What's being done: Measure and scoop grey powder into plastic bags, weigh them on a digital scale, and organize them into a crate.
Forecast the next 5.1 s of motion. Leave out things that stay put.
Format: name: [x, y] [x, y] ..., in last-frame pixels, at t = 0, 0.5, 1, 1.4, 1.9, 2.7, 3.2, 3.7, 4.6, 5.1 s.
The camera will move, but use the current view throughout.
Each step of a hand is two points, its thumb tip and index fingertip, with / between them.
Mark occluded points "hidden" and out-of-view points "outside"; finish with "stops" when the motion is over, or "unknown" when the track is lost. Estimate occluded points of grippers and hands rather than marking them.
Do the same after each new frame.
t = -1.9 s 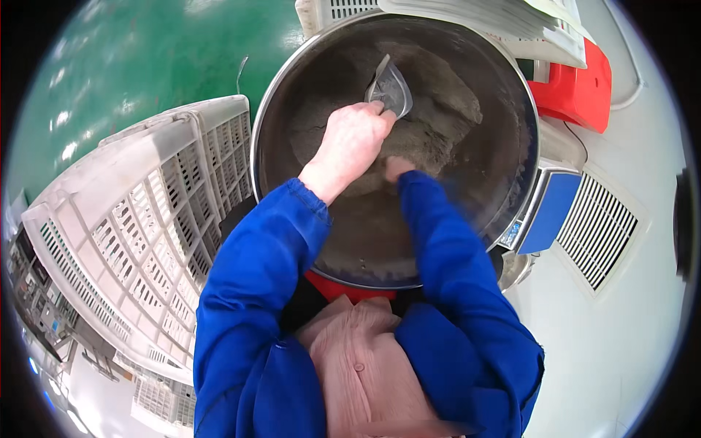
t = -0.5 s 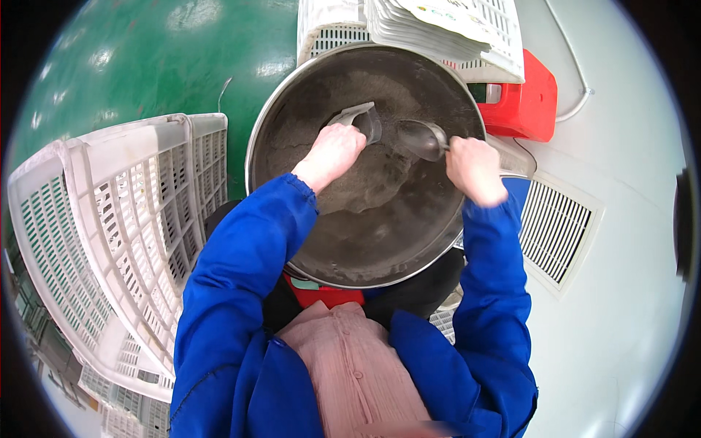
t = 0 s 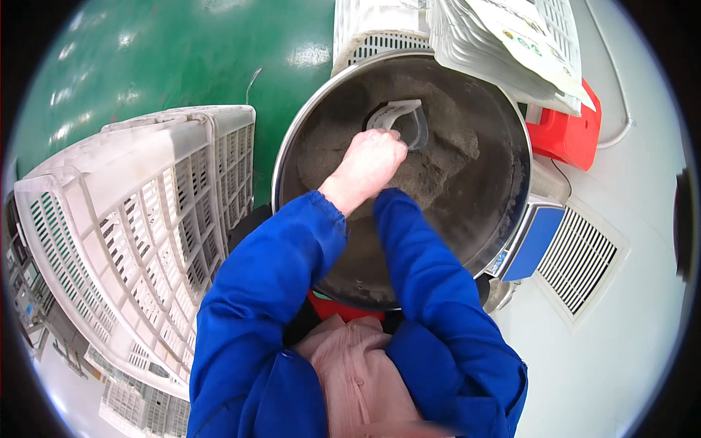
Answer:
white and brown pouch: [399, 123] [404, 136] [402, 141] [416, 141] [414, 156] [445, 290] [543, 313] [547, 286] stops
metal scoop: [458, 179] [451, 197] [482, 181] [449, 159] [435, 170] stops
small metal spoon: hidden hidden hidden hidden hidden hidden [482, 336] [482, 336] [493, 334] [563, 363]
left hand: [391, 157]/[391, 155] [390, 160]/[390, 161] [385, 163]/[386, 164] [402, 168]/[402, 169] [396, 181]/[399, 180] [408, 283]/[437, 281] [364, 243]/[359, 232] [353, 238]/[345, 234] [355, 234]/[346, 226] [349, 233]/[351, 212]
right hand: [351, 177]/[351, 168] [488, 214]/[488, 209] [505, 198]/[511, 204] [441, 169]/[442, 172] [466, 155]/[453, 154] [462, 286]/[460, 285] [559, 305]/[560, 299] [549, 292]/[554, 283] [501, 310]/[499, 306] [575, 339]/[573, 327]

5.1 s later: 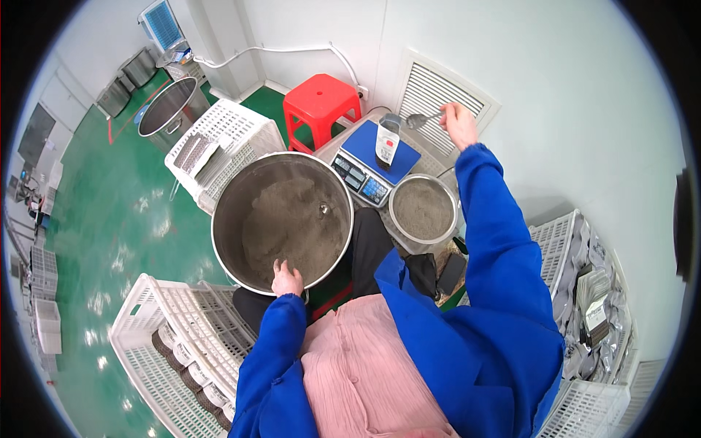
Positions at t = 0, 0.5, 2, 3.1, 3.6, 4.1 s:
small metal spoon: [422, 119] [393, 125] [445, 192] [436, 134] [412, 120] [432, 215]
right hand: [448, 105]/[441, 110] [400, 117]/[399, 125] [454, 178]/[453, 181] [467, 134]/[460, 134] [422, 117]/[425, 121] [426, 198]/[430, 182]

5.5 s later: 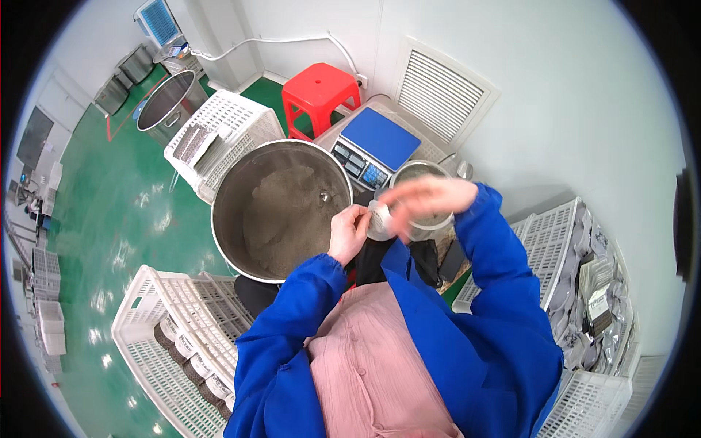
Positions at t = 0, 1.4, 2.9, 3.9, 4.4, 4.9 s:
white and brown pouch: [379, 220] [385, 225] [339, 237] [214, 417] [231, 422] [240, 417]
left hand: [366, 213]/[366, 214] [366, 228]/[369, 222] [320, 263]/[315, 239] [194, 414]/[202, 411] [227, 398]/[218, 408] [235, 395]/[229, 412]
right hand: [412, 198]/[387, 183] [412, 218]/[403, 205] [346, 228]/[347, 223] [297, 243]/[300, 240] [324, 253]/[329, 250] [325, 264]/[329, 261]

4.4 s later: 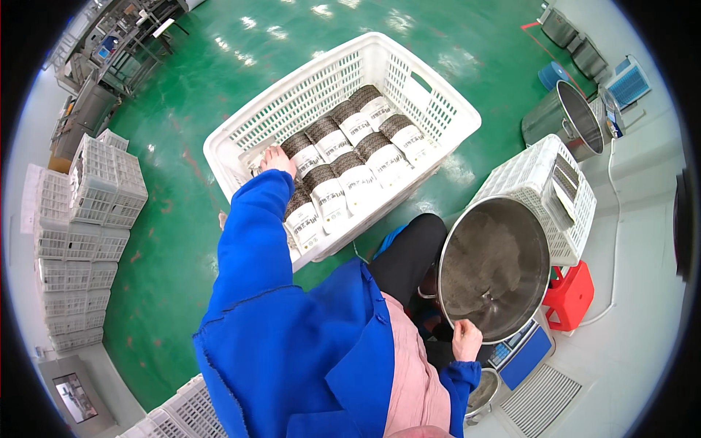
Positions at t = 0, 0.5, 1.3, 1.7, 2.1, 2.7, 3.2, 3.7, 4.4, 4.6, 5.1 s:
white and brown pouch: [266, 168] [272, 180] [277, 179] stops
white and brown pouch: [565, 188] [565, 188] [565, 188] [568, 189] [527, 287] [473, 317] [469, 325] [459, 328] [488, 321] [495, 308] [506, 306]
left hand: [293, 161]/[278, 146] [297, 172]/[274, 159] [485, 148]/[491, 135] [555, 203]/[555, 193] [498, 281]/[508, 284] [460, 334]/[471, 320] [460, 331]/[468, 326] [464, 324]/[459, 325] [471, 322]/[471, 317] [466, 308]/[465, 302] [481, 303]/[477, 302]
right hand: [459, 323]/[460, 326] [448, 320]/[448, 322] [460, 308]/[460, 308] [455, 305]/[454, 307] [453, 301]/[453, 301] [473, 324]/[466, 324] [471, 320]/[463, 322] [469, 322]/[460, 328] [485, 328]/[497, 318] [492, 332]/[500, 320] [473, 329]/[483, 317]

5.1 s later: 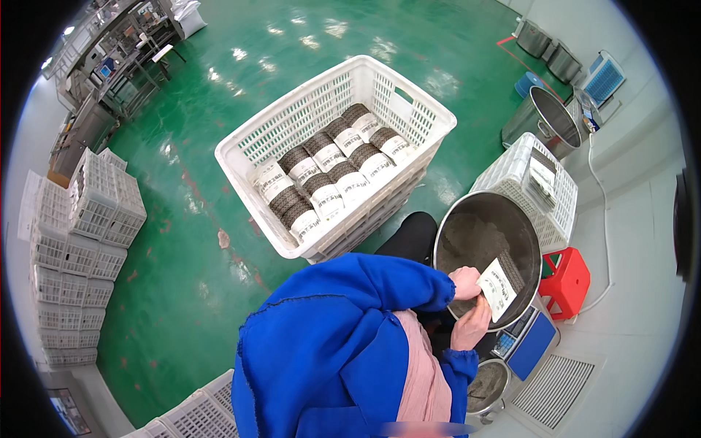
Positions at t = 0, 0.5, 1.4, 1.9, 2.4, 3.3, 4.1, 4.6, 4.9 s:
metal scoop: [483, 295] [483, 295] [483, 295] [483, 295] [483, 295] [483, 295] [483, 295] [480, 289] [469, 306]
white and brown pouch: [501, 285] [492, 289] [499, 293] [494, 324] [484, 326] [492, 318] [490, 276] [491, 228] [498, 223]
left hand: [477, 286]/[473, 286] [476, 305]/[473, 301] [473, 320]/[469, 316] [461, 355]/[460, 350] [497, 274]/[495, 277] [481, 272]/[479, 277] [466, 279]/[471, 277] [474, 238]/[475, 240] [479, 235]/[481, 234]
right hand: [472, 309]/[481, 295] [484, 306]/[483, 298] [491, 305]/[495, 297] [498, 313]/[499, 302] [471, 345]/[484, 337] [496, 348]/[497, 323] [479, 289]/[478, 287] [489, 285]/[496, 282] [471, 298]/[474, 305]

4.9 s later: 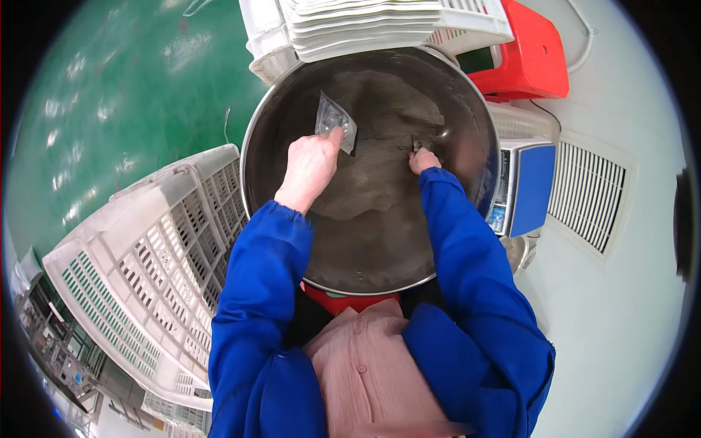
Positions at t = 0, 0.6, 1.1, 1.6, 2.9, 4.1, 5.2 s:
metal scoop: [416, 145] [377, 128] [384, 105] [375, 143] [409, 148] [422, 166] [422, 166]
white and brown pouch: [335, 124] [337, 121] [339, 139] [347, 144] [354, 151] [372, 147] [513, 262]
left hand: [332, 145]/[334, 141] [330, 150]/[334, 149] [329, 161]/[332, 162] [351, 165]/[349, 168] [364, 177]/[362, 180] [367, 177]/[366, 177] [357, 232]/[347, 198]
right hand: [410, 154]/[420, 154] [390, 131]/[397, 130] [414, 125]/[413, 132] [413, 154]/[415, 152] [456, 153]/[456, 144] [428, 105]/[430, 97] [544, 270]/[543, 262]

